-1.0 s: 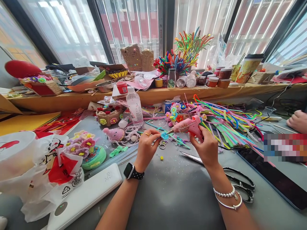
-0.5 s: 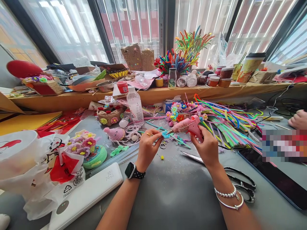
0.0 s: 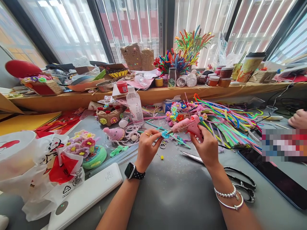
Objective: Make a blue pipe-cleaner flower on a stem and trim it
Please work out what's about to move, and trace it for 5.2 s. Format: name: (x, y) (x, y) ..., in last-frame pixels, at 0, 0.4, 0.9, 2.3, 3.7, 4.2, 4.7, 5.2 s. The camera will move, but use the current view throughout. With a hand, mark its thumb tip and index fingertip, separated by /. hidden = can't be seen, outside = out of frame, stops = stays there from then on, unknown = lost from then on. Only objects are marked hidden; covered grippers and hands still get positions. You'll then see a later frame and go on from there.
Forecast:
blue pipe-cleaner flower: (165, 135) (165, 135) (165, 134) (164, 134) (164, 134) (155, 129) (151, 126) (152, 126)
pink hot glue gun: (190, 125) (190, 125) (190, 125) (190, 124) (189, 125) (194, 124) (203, 132) (201, 133)
left hand: (162, 137)/(164, 135) (162, 138)/(164, 136) (162, 138)/(163, 136) (162, 137)/(162, 136) (162, 138)/(162, 138) (154, 133)/(155, 133) (151, 131)/(151, 131) (152, 131)/(152, 131)
right hand: (191, 133)/(195, 126) (191, 133)/(195, 126) (191, 133)/(196, 125) (192, 133)/(196, 125) (189, 134)/(195, 127) (193, 132)/(200, 126) (201, 137)/(207, 137) (209, 135)/(208, 133)

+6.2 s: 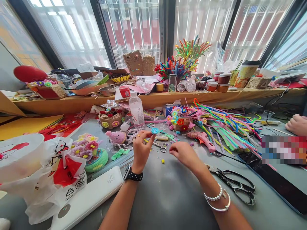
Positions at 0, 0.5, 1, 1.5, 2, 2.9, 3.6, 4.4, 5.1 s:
blue pipe-cleaner flower: (155, 131) (158, 133) (164, 137) stops
small yellow pom-pom: (163, 161) (166, 148) (170, 133) (166, 137) stops
left hand: (156, 135)/(155, 136) (156, 137)/(157, 137) (161, 140)/(163, 138) stops
right hand: (174, 150)/(171, 152) (164, 161)/(163, 161) (173, 133)/(173, 135) (169, 137)/(168, 137) (168, 138)/(167, 138) (168, 140)/(166, 138) (169, 140)/(166, 139) stops

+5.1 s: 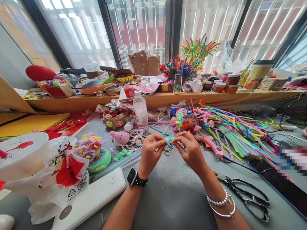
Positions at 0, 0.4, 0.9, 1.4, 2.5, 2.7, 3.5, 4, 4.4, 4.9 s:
blue pipe-cleaner flower: (169, 141) (169, 141) (169, 141) (169, 141) (170, 140) (167, 142) (165, 140) (158, 137) (151, 134) (150, 134)
left hand: (166, 144)/(169, 142) (166, 144)/(169, 142) (166, 144)/(169, 142) (166, 144)/(169, 142) (163, 138)/(166, 143) (165, 140)/(168, 143) (163, 140)/(163, 142) (156, 136)/(156, 138) (150, 133)/(148, 133) (147, 132)/(146, 132)
right hand: (175, 143)/(173, 143) (175, 142)/(173, 143) (175, 143)/(173, 144) (175, 142)/(172, 144) (176, 139)/(174, 142) (173, 142)/(170, 144) (179, 140)/(177, 139) (177, 149)/(175, 149) (168, 149)/(166, 146) (166, 140)/(162, 141)

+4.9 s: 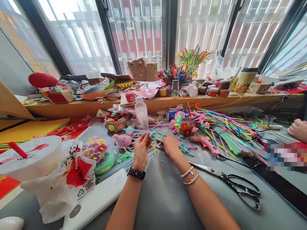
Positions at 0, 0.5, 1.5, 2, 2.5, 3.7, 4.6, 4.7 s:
blue pipe-cleaner flower: (153, 135) (150, 134) (153, 135) (156, 138) (156, 139) (162, 141) (163, 145) (163, 145)
small gold lighter: (166, 137) (163, 135) (164, 140) (162, 141) (162, 141) (172, 136) (176, 134) (175, 134)
left hand: (150, 134)/(148, 134) (148, 134)/(146, 134) (155, 136)/(156, 133) (157, 139)/(158, 135) (157, 139)/(158, 137) (165, 143)/(164, 144) (161, 140)/(159, 140) (161, 140)/(158, 138)
right hand: (166, 141)/(163, 142) (160, 138)/(159, 136) (165, 132)/(159, 140) (162, 134)/(159, 141) (163, 134)/(159, 141) (163, 137)/(163, 136) (168, 133)/(167, 136) (168, 133)/(167, 136)

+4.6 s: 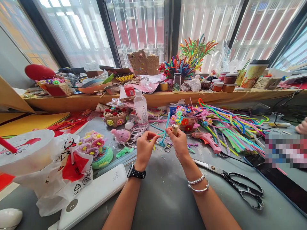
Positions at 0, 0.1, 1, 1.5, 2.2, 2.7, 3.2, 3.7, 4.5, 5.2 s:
blue pipe-cleaner flower: (162, 141) (162, 141) (149, 131) (151, 130) (154, 130) stops
small gold lighter: (175, 130) (175, 130) (162, 142) (159, 142) (161, 140) stops
left hand: (160, 136)/(158, 135) (160, 136)/(157, 134) (147, 130)/(145, 132) (148, 131)/(145, 131) (151, 132)/(144, 130) stops
right hand: (167, 129)/(167, 132) (167, 129)/(167, 132) (162, 130)/(157, 143) (161, 130)/(157, 145) (165, 129)/(163, 145) stops

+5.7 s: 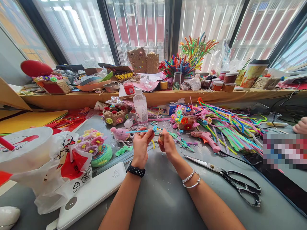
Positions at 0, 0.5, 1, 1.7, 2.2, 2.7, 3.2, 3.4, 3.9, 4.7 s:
blue pipe-cleaner flower: (155, 128) (155, 128) (154, 129) (155, 132) (152, 126) (153, 125) (153, 125) (151, 124) (155, 119) (156, 118)
small gold lighter: (161, 137) (161, 137) (166, 135) (170, 134) (173, 136) (175, 138) stops
dark green stem piece: hidden hidden hidden (158, 127) (164, 130) (169, 132) (174, 141) (171, 143) (176, 140) (178, 140)
left hand: (151, 130)/(145, 128) (152, 130)/(145, 128) (151, 130)/(146, 128) (151, 129)/(152, 128) (156, 132)/(158, 127) (157, 130)/(151, 130) (158, 131)/(152, 130) (156, 131)/(151, 129) (167, 137)/(168, 138) (167, 137)/(166, 139)
right hand: (164, 128)/(163, 144) (164, 127)/(164, 144) (173, 126)/(165, 142) (176, 137)/(171, 135) (168, 147)/(167, 144) (170, 139)/(172, 143) (168, 151)/(173, 160) (166, 155)/(174, 162) (171, 147)/(170, 154) (170, 148)/(175, 158)

